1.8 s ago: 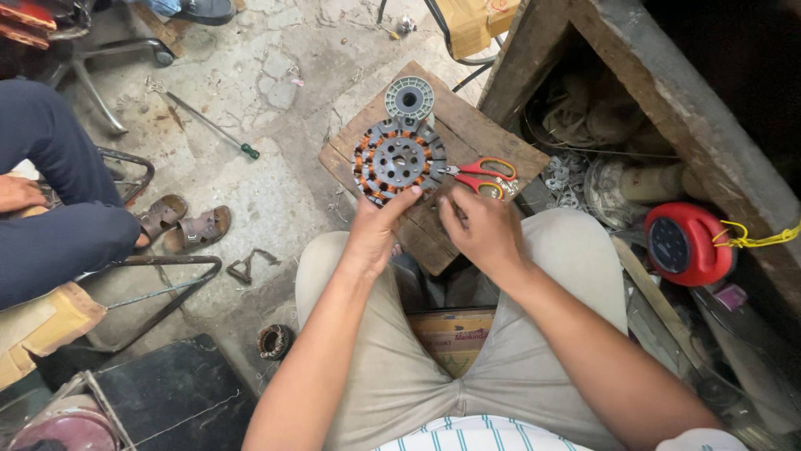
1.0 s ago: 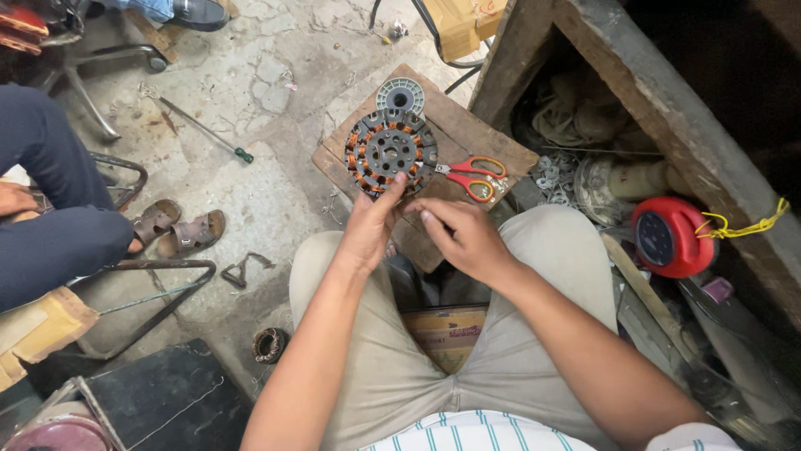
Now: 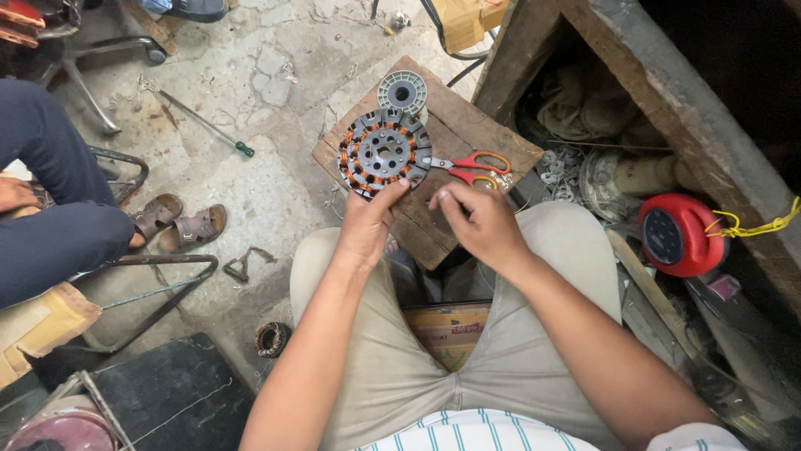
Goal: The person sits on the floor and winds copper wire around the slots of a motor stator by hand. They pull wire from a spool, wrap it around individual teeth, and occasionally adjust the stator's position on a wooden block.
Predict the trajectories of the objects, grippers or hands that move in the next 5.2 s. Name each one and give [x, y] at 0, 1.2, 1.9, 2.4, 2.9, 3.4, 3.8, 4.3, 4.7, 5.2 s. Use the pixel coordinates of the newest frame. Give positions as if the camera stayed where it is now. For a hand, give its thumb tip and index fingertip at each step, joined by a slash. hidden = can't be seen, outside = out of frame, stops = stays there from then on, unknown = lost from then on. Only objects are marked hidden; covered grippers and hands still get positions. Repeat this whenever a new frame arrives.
round motor stator with copper coils: [384, 154] [401, 150] [407, 156] [406, 156] [392, 155] [406, 156] [415, 154] [408, 150] [415, 157] [415, 160]
thin copper wire strand: [427, 192] hidden [442, 185] [443, 179] [428, 193] [434, 197] [437, 195] [442, 192] [446, 189] [449, 187]
left hand: [403, 185]/[397, 160] [409, 181]/[415, 171] [418, 189]/[417, 172] [423, 193]/[417, 170] [409, 190]/[402, 167] [418, 196]/[412, 167] [419, 186]/[424, 168] [418, 185]/[419, 171] [427, 190]/[430, 174] [431, 199]/[426, 179]
right hand: [444, 196]/[439, 204] [429, 214]/[424, 209] [454, 182]/[434, 191] [458, 175]/[440, 187] [438, 198]/[444, 215] [436, 203]/[442, 210] [426, 220]/[432, 224] [440, 203]/[428, 207] [456, 186]/[444, 196] [461, 180]/[451, 191]

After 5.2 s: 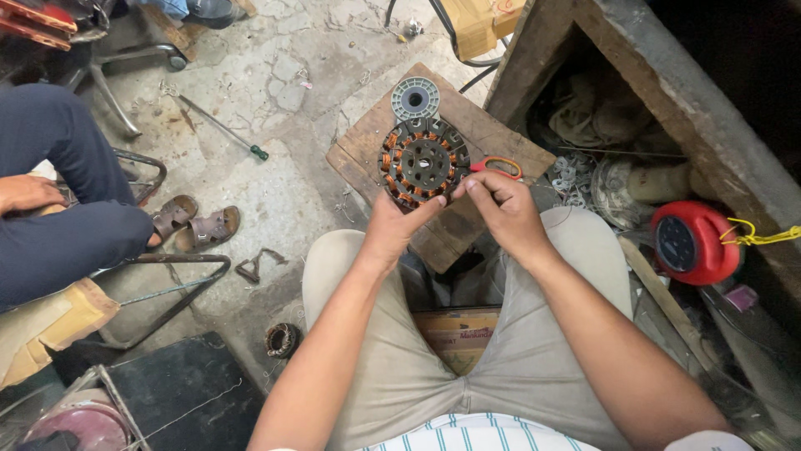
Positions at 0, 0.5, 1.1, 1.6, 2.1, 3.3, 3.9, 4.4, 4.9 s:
round motor stator with copper coils: [424, 163] [396, 156] [414, 155] [410, 152] [414, 154] [415, 162] [416, 162] [399, 162] [408, 162]
thin copper wire strand: [458, 190] [439, 194] [436, 199] hidden hidden hidden hidden hidden hidden
left hand: [440, 202]/[435, 182] [415, 189]/[407, 166] [424, 189]/[422, 166] [419, 182]/[418, 164] [424, 185]/[425, 168] [436, 195]/[432, 172] [426, 184]/[429, 172] [425, 185]/[431, 171] [411, 180]/[432, 173]
right hand: [469, 184]/[460, 194] [454, 201]/[457, 211] [434, 206]/[441, 212] [435, 216]/[431, 210] [464, 182]/[448, 197] [472, 187]/[453, 198] stops

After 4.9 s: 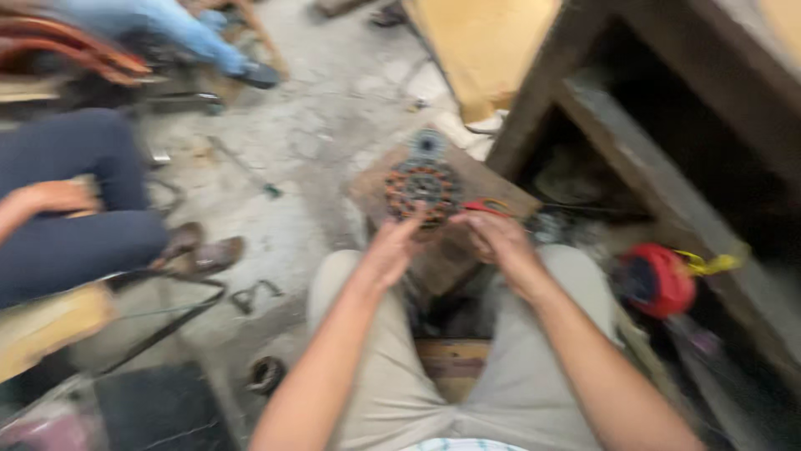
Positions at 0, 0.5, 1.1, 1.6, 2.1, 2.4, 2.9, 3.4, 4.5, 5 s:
left hand: [424, 206]/[441, 204] [425, 216]/[430, 209] [429, 212]/[428, 201] [427, 204]/[425, 197] [429, 207]/[428, 200] [428, 206]/[428, 199] [425, 204]/[430, 194] [428, 211]/[436, 203] [408, 215]/[412, 195] [419, 205]/[423, 195]
right hand: [477, 218]/[455, 222] [474, 222]/[454, 227] [470, 213]/[470, 210] [462, 205]/[462, 205] [459, 210]/[462, 231] [457, 214]/[459, 241] [456, 215]/[452, 233] [446, 237]/[443, 243] [301, 240]/[257, 194] [449, 221]/[454, 205]

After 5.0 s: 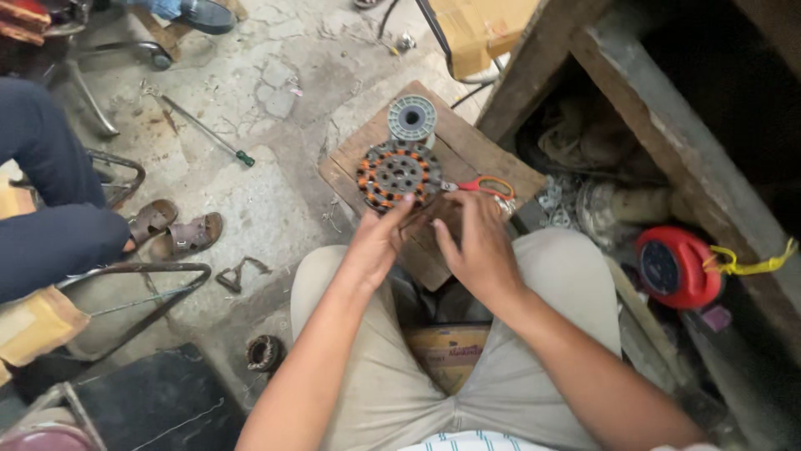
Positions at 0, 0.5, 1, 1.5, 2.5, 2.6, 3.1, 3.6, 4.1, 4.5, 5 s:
right hand: [440, 223]/[447, 204] [430, 229]/[432, 220] [431, 222]/[421, 216] [453, 200]/[438, 210] [440, 213]/[444, 222] [440, 214]/[444, 224] [436, 216]/[440, 226] [426, 227]/[423, 230] [427, 232]/[424, 230] [462, 193]/[445, 203] [453, 208]/[449, 221]

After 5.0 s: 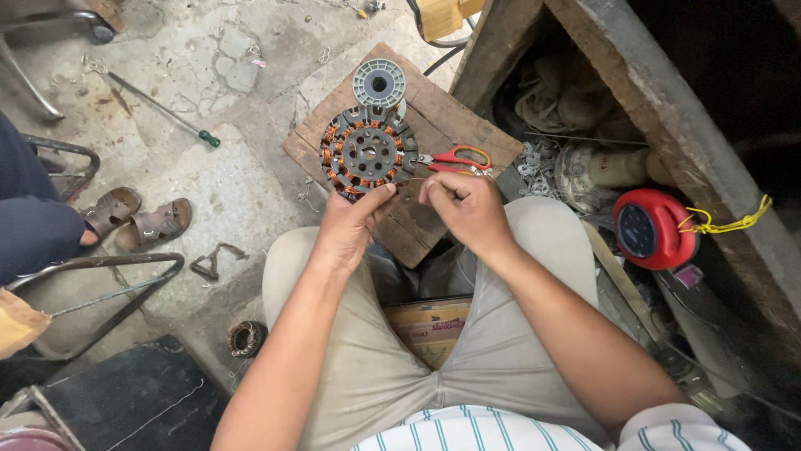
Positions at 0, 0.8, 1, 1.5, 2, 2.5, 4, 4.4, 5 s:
round motor stator with copper coils: [369, 153] [373, 154] [374, 152] [385, 154] [385, 152] [382, 154] [385, 148] [387, 152] [375, 153]
thin copper wire strand: [414, 180] [407, 198] hidden hidden hidden [416, 183] hidden [419, 184] [411, 187]
left hand: [388, 188]/[381, 162] [393, 193]/[383, 165] [393, 191]/[385, 162] [396, 187]/[394, 165] [396, 184]/[399, 172] [399, 191]/[393, 167] [393, 184]/[394, 166] [403, 193]/[402, 169] [396, 193]/[387, 166]
right hand: [429, 185]/[426, 200] [408, 209]/[418, 213] [404, 214]/[413, 216] [404, 220]/[410, 224] [409, 214]/[409, 217] [430, 180]/[436, 186] [414, 204]/[410, 207] [424, 178]/[431, 185] [419, 187]/[438, 199]

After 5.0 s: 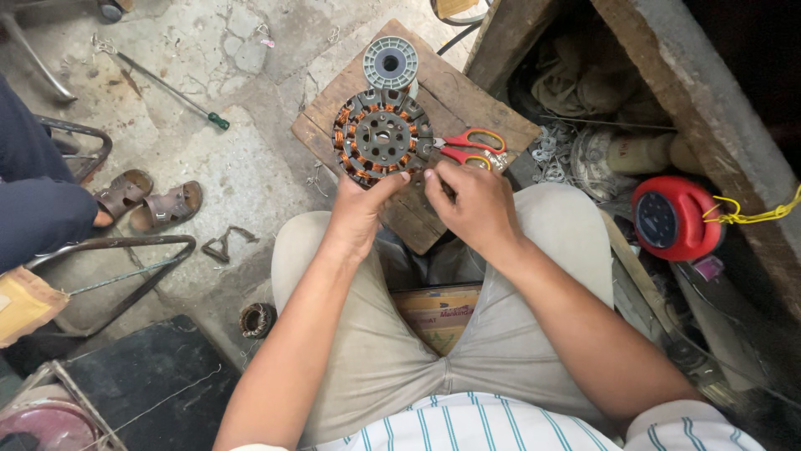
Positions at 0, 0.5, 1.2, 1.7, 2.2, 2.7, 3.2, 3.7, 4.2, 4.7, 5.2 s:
round motor stator with copper coils: [382, 137] [372, 135] [378, 134] [380, 137] [384, 136] [391, 132] [393, 130] [383, 132] [375, 133] [397, 142] [384, 142]
left hand: [403, 179]/[395, 151] [390, 171]/[386, 147] [394, 171]/[391, 148] [395, 171]/[390, 148] [397, 171]/[392, 148] [391, 161]/[398, 147] [398, 165]/[404, 148] [402, 173]/[391, 144] [397, 171]/[386, 145] [412, 182]/[409, 157] [399, 174]/[396, 155]
right hand: [427, 173]/[446, 186] [420, 185]/[429, 191] [427, 177]/[446, 194] [428, 175]/[449, 194] [420, 180]/[440, 197] [404, 203]/[412, 205] [437, 167]/[433, 173] [430, 172]/[439, 166] [427, 175]/[439, 182] [430, 188]/[443, 199] [423, 180]/[433, 190]

